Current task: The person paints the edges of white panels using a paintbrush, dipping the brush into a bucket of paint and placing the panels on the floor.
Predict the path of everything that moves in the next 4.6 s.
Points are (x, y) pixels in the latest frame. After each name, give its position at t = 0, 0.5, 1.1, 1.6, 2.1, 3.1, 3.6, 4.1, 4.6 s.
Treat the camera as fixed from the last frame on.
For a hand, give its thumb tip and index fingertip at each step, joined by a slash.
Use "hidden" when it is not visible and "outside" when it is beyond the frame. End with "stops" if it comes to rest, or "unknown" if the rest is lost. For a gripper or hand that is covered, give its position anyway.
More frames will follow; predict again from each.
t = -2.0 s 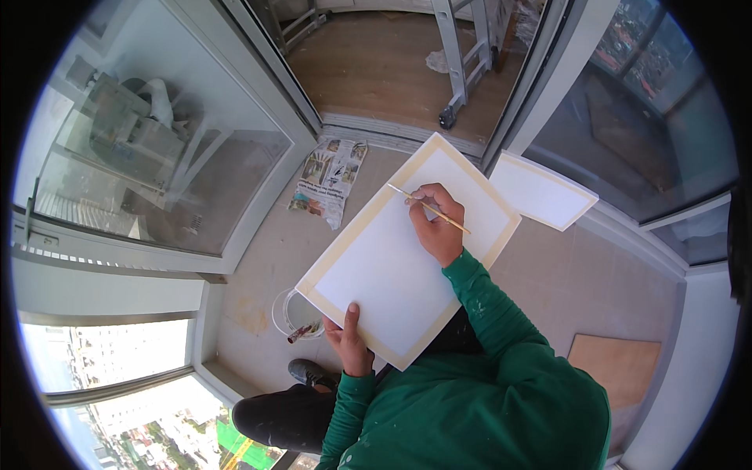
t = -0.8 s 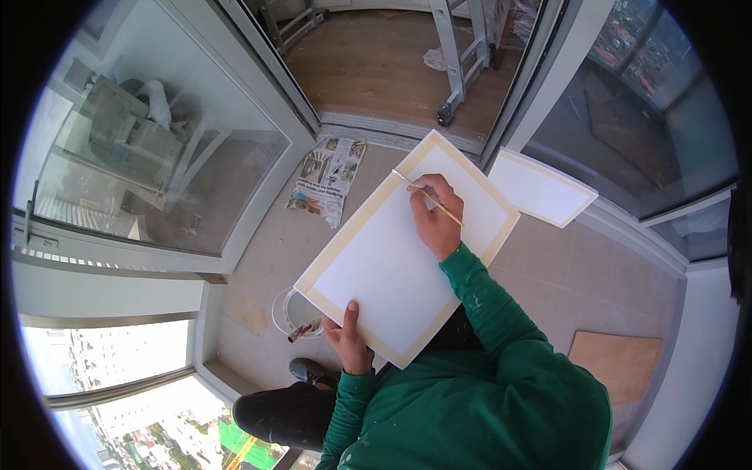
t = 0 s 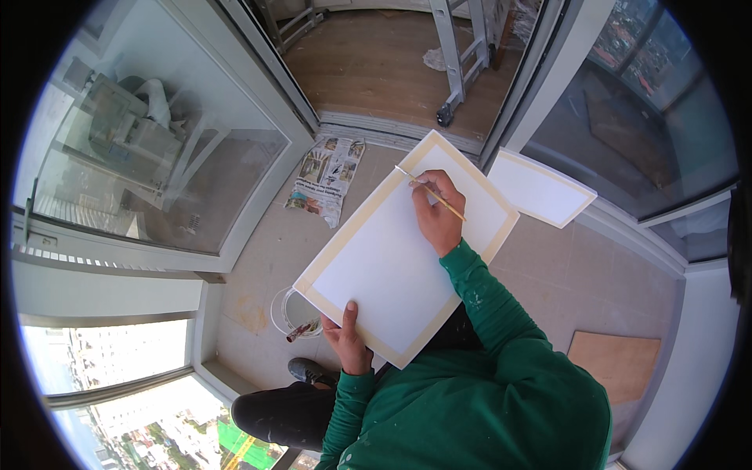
thin wooden paintbrush: (430, 192) (434, 187) (442, 179) (432, 194) (446, 173) (440, 185) (412, 219) (418, 214) (397, 238)
right hand: (419, 187)/(422, 181) (422, 182)/(424, 178) (429, 173)/(432, 168) (420, 189)/(420, 184) (436, 169)/(437, 163) (430, 181)/(429, 176) (400, 214)/(399, 209) (408, 210)/(406, 203) (386, 234)/(384, 229)

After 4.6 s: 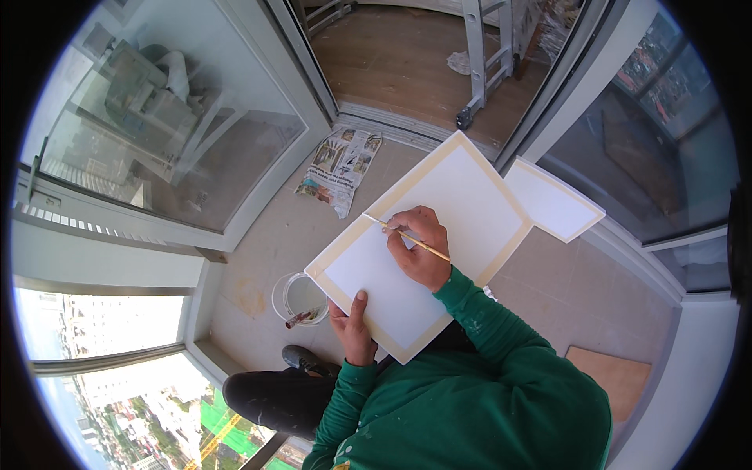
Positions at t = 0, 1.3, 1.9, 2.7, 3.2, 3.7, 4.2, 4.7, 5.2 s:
thin wooden paintbrush: (407, 236) (408, 243) (423, 227) (427, 222) (438, 208) (452, 196) (443, 197) (381, 138) (193, 236)
right hand: (396, 230)/(395, 225) (397, 239)/(394, 231) (412, 226)/(409, 217) (414, 220)/(412, 212) (424, 205)/(425, 197) (439, 189)/(439, 182) (431, 190)/(432, 183) (353, 131)/(360, 117) (171, 240)/(159, 226)

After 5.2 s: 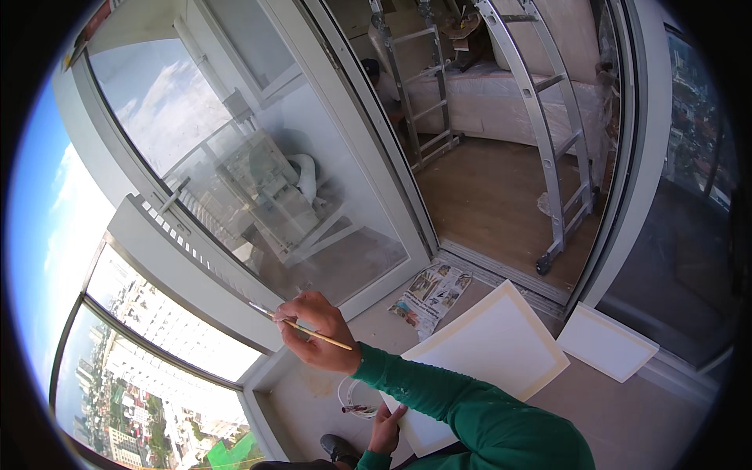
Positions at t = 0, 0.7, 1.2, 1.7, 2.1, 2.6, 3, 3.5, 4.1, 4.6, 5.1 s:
large white panel with taped edges: (472, 367) (454, 376) (448, 381) (458, 379) (461, 374) (459, 372) (457, 374) (451, 386) (453, 387) (451, 378) (450, 385)
thin wooden paintbrush: (301, 328) (339, 274) (343, 272) (324, 359) hidden hidden hidden (369, 374) (360, 370) (351, 366) (428, 339)
left hand: (403, 407)/(401, 396) (408, 392)/(409, 386) (408, 394)/(412, 387) (419, 390)/(422, 379) (427, 388)/(432, 377) (428, 397)/(434, 387) (427, 396)/(433, 384) (421, 388)/(433, 380) (423, 388)/(433, 379) (420, 390)/(431, 382) (410, 400)/(415, 390)
right hand: (285, 324)/(282, 314) (324, 271)/(321, 263) (327, 273)/(320, 261) (316, 366)/(317, 364) (370, 388)/(376, 388) (388, 396)/(396, 395) (378, 394)/(386, 392) (383, 381)/(383, 383) (386, 381)/(386, 387) (352, 373)/(352, 373) (428, 342)/(426, 337)

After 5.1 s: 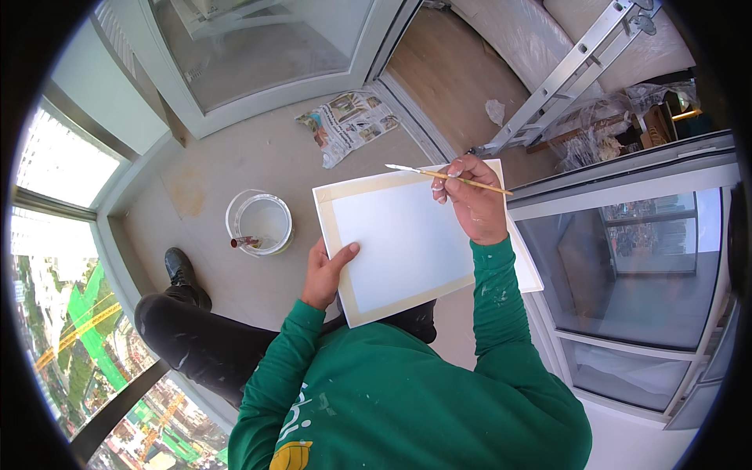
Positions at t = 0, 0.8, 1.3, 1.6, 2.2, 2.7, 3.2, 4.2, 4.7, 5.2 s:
large white panel with taped edges: (411, 239) (423, 231) stops
thin wooden paintbrush: (450, 177) (423, 229) (413, 237) (415, 235) (407, 240) (413, 240) (435, 224) (379, 264) (378, 261) (386, 252)
left hand: (357, 246)/(356, 231) (376, 254)/(372, 242) (378, 259)/(372, 246) (377, 260)/(371, 246) (376, 260)/(370, 247) (376, 261)/(370, 247) (375, 262)/(370, 249) (370, 268)/(369, 258) stops
right hand: (449, 182)/(447, 172) (412, 223)/(418, 218) (401, 230)/(407, 223) (406, 227)/(410, 220) (396, 232)/(402, 224) (402, 229)/(407, 223) (425, 214)/(434, 211) (364, 255)/(370, 247) (366, 254)/(372, 245) (376, 245)/(382, 235)

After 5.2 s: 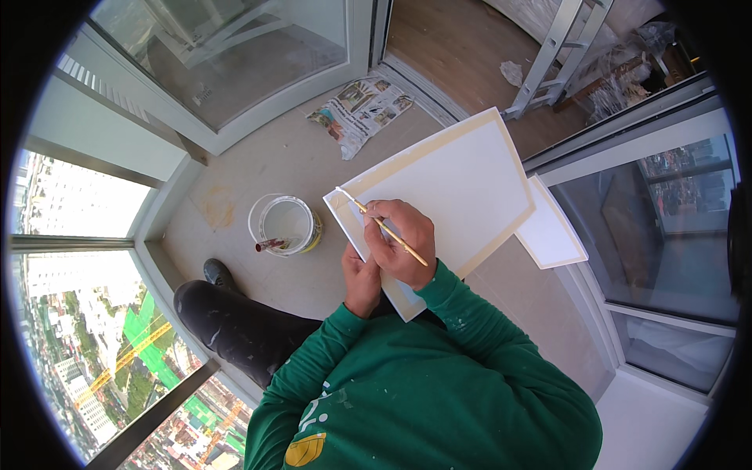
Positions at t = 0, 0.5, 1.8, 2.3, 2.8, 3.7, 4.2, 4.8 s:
thin wooden paintbrush: (382, 226) (390, 225) (387, 224) (412, 207) (436, 191) (491, 175) (392, 187) (380, 168)
left hand: (379, 243)/(377, 231) (381, 242)/(378, 229) (379, 241)/(377, 229) (384, 238)/(380, 224) (382, 238)/(379, 225) (381, 236)/(379, 223) (379, 229)/(380, 218) (380, 225)/(383, 215)

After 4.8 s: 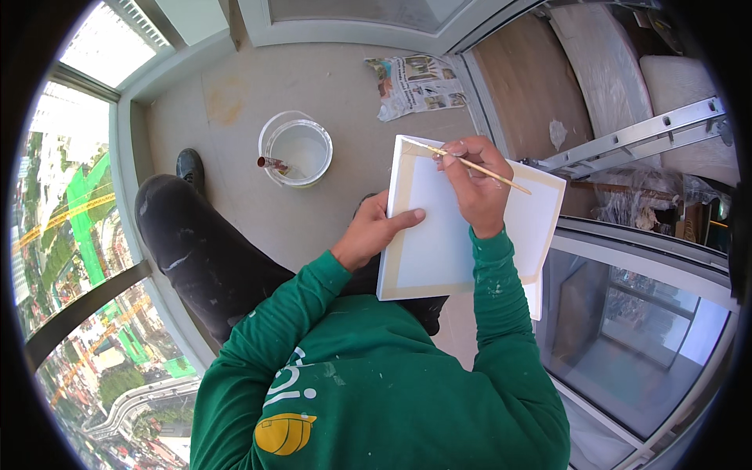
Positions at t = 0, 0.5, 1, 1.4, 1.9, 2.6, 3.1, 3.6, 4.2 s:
large white panel with taped edges: (468, 220) (468, 220) (468, 220) (469, 221) (471, 223) (470, 224) (434, 214) (399, 197) (389, 193)
thin wooden paintbrush: (466, 163) (467, 170) (466, 170) (468, 169) (467, 178) (482, 196) (557, 251) (530, 307) (507, 325)
right hand: (447, 158)/(453, 152) (447, 163)/(452, 158) (446, 163)/(450, 157) (447, 161)/(453, 155) (449, 168)/(455, 161) (467, 183)/(473, 178) (548, 245)/(550, 238) (519, 300)/(522, 300) (495, 325)/(497, 322)

